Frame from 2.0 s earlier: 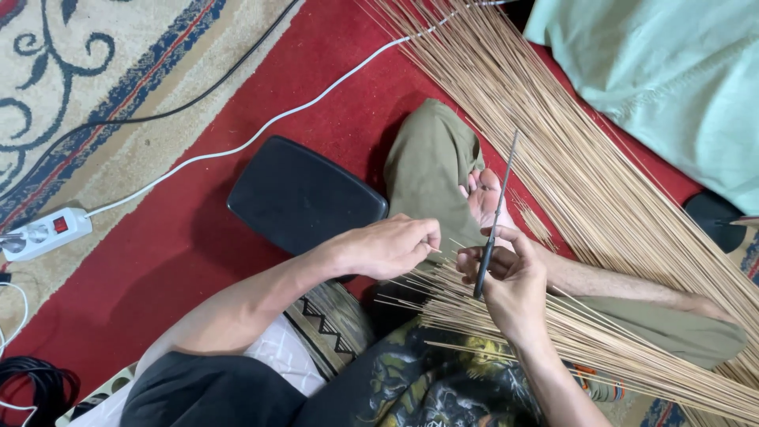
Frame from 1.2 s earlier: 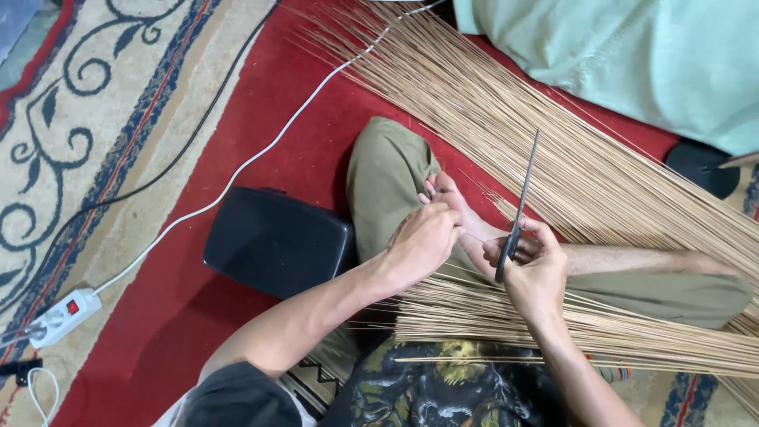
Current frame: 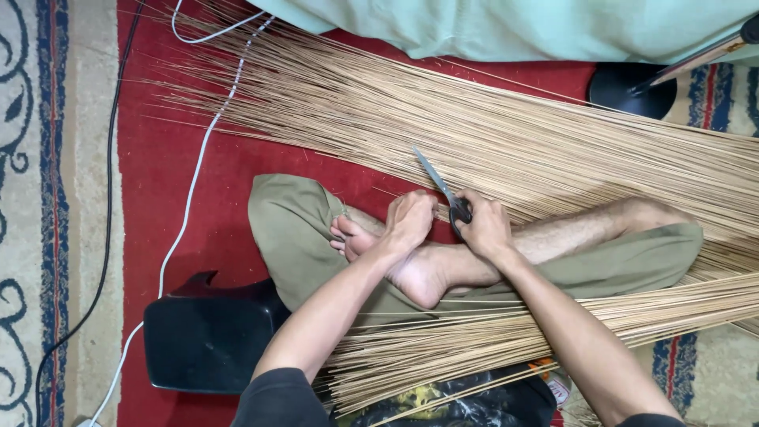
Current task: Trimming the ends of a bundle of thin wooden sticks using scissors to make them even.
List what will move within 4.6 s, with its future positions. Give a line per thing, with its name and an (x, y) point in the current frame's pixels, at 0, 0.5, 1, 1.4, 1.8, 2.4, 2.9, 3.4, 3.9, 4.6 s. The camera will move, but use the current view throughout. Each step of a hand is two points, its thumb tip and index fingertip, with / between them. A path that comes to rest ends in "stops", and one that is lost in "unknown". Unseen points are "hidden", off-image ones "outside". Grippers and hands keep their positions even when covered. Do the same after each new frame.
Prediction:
black-handled scissors: (448, 195) (443, 193) (441, 193) (442, 193) (450, 190) (440, 229) (362, 335) outside outside outside
small bundle of thin wooden sticks: (534, 332) (534, 332) (534, 332) (534, 332) (534, 332) (534, 332) (534, 332) (512, 320) (515, 330) (507, 335)
left hand: (435, 214)/(436, 217) (431, 207)/(432, 210) (426, 220)/(434, 203) (430, 212)/(435, 208) (430, 223)/(433, 199) (351, 286)/(356, 274) (281, 373)/(290, 363) (294, 378)/(301, 369) (298, 364)/(305, 359) (294, 356)/(302, 358)
right hand: (460, 224)/(456, 198) (456, 220)/(452, 196) (456, 221)/(452, 193) (456, 223)/(451, 196) (456, 220)/(455, 195) (426, 254)/(437, 215) (369, 365)/(362, 337) outside outside outside

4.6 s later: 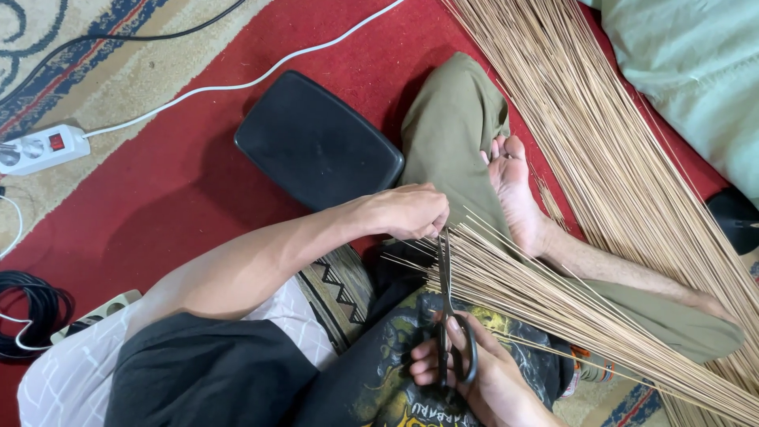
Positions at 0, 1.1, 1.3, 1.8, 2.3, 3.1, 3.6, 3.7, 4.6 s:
black-handled scissors: (447, 306) (439, 280) (438, 280) (436, 284) (438, 270) (440, 275) (500, 222) (507, 209) (572, 199)
small bundle of thin wooden sticks: (593, 326) (592, 326) (592, 324) (585, 324) (585, 322) (580, 316) (589, 332) stops
left hand: (427, 229)/(431, 235) (432, 228)/(423, 238) (429, 230)/(419, 238) (430, 233)/(435, 237) (426, 234)/(428, 241) (416, 218)/(413, 231) (435, 205)/(441, 210) (439, 210)/(446, 213) (530, 205)/(532, 213)
right hand: (456, 320)/(434, 317) (440, 293)/(422, 294) (438, 294)/(419, 294) (435, 297)/(420, 293) (439, 284)/(422, 283) (447, 289)/(418, 281) (475, 247)/(481, 221) (477, 234)/(493, 208) (540, 216)/(562, 200)

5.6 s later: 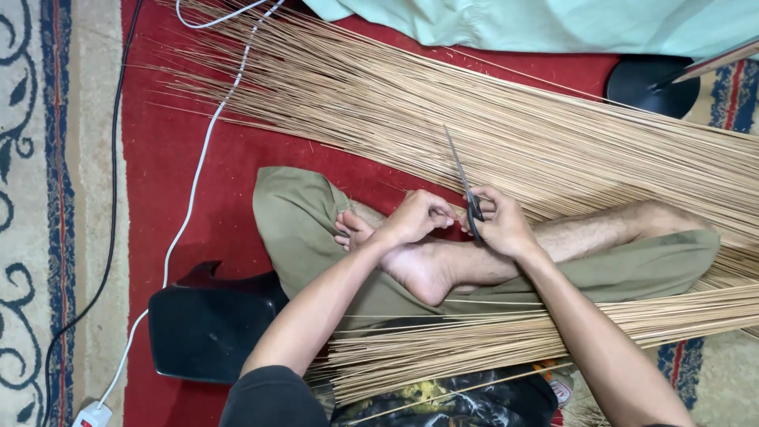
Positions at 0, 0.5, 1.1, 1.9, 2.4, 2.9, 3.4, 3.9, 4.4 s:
black-handled scissors: (467, 192) (453, 185) (456, 185) (457, 188) (470, 193) (444, 243) (368, 365) outside outside
small bundle of thin wooden sticks: (528, 336) (528, 336) (528, 336) (528, 336) (528, 336) (528, 336) (488, 317) (485, 327) (493, 327)
left hand: (450, 225)/(454, 218) (449, 213)/(448, 210) (444, 219)/(447, 205) (446, 218)/(447, 212) (438, 232)/(442, 220) (376, 297)/(383, 287) (295, 352)/(303, 338) (296, 359)/(296, 350) (296, 353)/(300, 351)
right hand: (464, 225)/(468, 195) (459, 214)/(459, 189) (462, 212)/(460, 189) (463, 217)/(461, 191) (461, 220)/(471, 194) (436, 265)/(434, 243) (365, 390)/(359, 373) outside outside

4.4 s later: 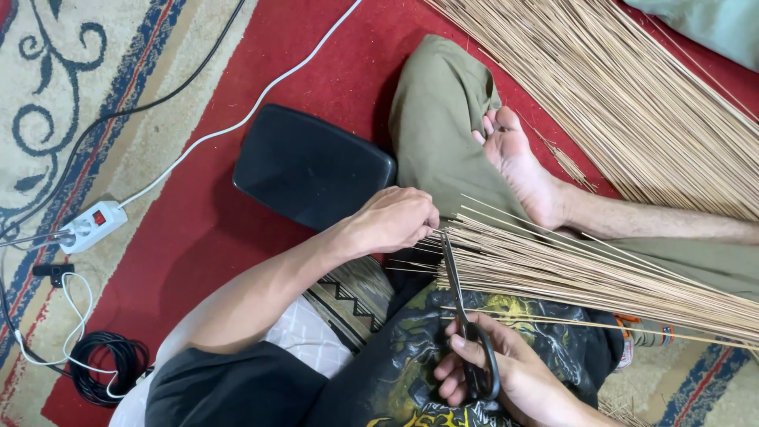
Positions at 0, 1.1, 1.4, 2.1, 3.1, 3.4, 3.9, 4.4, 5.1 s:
black-handled scissors: (461, 318) (448, 305) (441, 287) (443, 285) (442, 275) (442, 273) (441, 272) (441, 271) (433, 283)
small bundle of thin wooden sticks: (605, 285) (605, 282) (606, 283) (605, 281) (606, 277) (609, 278) (610, 283) (612, 279) (616, 299)
left hand: (425, 226)/(427, 228) (421, 221)/(434, 221) (423, 222)/(433, 211) (425, 219)/(430, 213) (427, 221)/(436, 219) (424, 221)/(430, 223) (423, 220)/(429, 223) (419, 221)/(423, 223) (406, 220)/(412, 221)
right hand: (455, 336)/(446, 334) (443, 316)/(433, 323) (432, 298)/(424, 304) (437, 293)/(427, 301) (437, 280)/(426, 291) (437, 278)/(427, 291) (437, 280)/(428, 292) (435, 280)/(423, 287) (428, 290)/(419, 296)

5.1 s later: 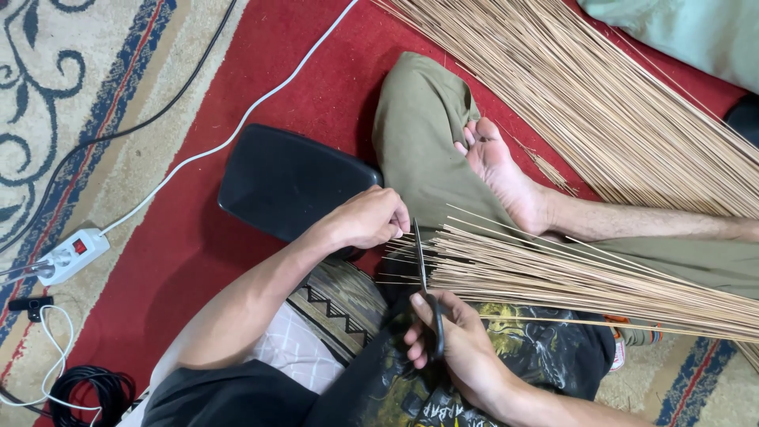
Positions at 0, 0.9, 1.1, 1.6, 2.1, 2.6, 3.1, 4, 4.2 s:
black-handled scissors: (425, 291) (511, 188) (521, 181) (589, 174) (597, 176) (570, 171) (564, 165) stops
left hand: (394, 231)/(401, 231) (442, 215)/(445, 212) (479, 207)/(482, 203) (537, 179)/(541, 175) (545, 183)/(548, 186) (547, 179)/(544, 181) (540, 176)/(537, 182) (531, 186)/(535, 179) (532, 183)/(532, 181)
right hand: (420, 298)/(412, 305) (480, 214)/(504, 183) (494, 214)/(515, 181) (560, 200)/(581, 177) (577, 196)/(596, 181) (565, 199)/(571, 180) (561, 189)/(565, 173) stops

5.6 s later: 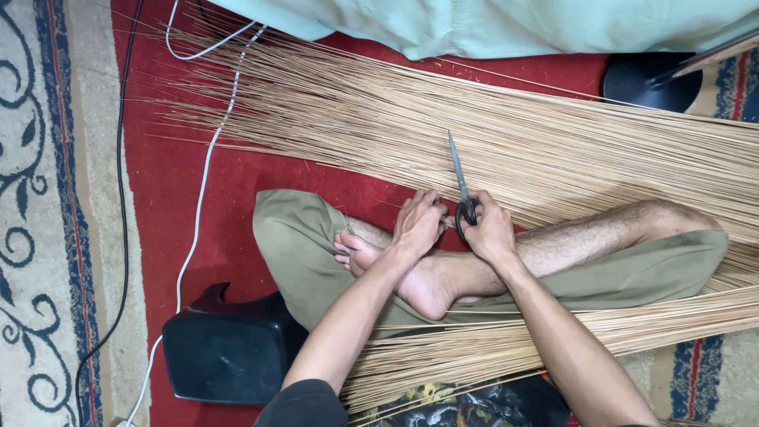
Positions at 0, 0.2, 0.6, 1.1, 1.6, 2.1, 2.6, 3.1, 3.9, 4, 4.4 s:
black-handled scissors: (463, 192) (466, 193) (466, 199) (404, 271) (349, 396) outside outside outside outside stops
small bundle of thin wooden sticks: (528, 344) (528, 344) (528, 344) (528, 344) (528, 344) (512, 340) (520, 347) stops
left hand: (445, 227)/(442, 219) (442, 228)/(443, 218) (424, 270)/(429, 255) (358, 344)/(358, 325) (317, 385)/(317, 371) (307, 396)/(313, 390) stops
right hand: (461, 221)/(465, 200) (463, 223)/(466, 201) (453, 222)/(468, 201) (392, 303)/(399, 267) outside/(345, 399) outside outside outside outside outside outside

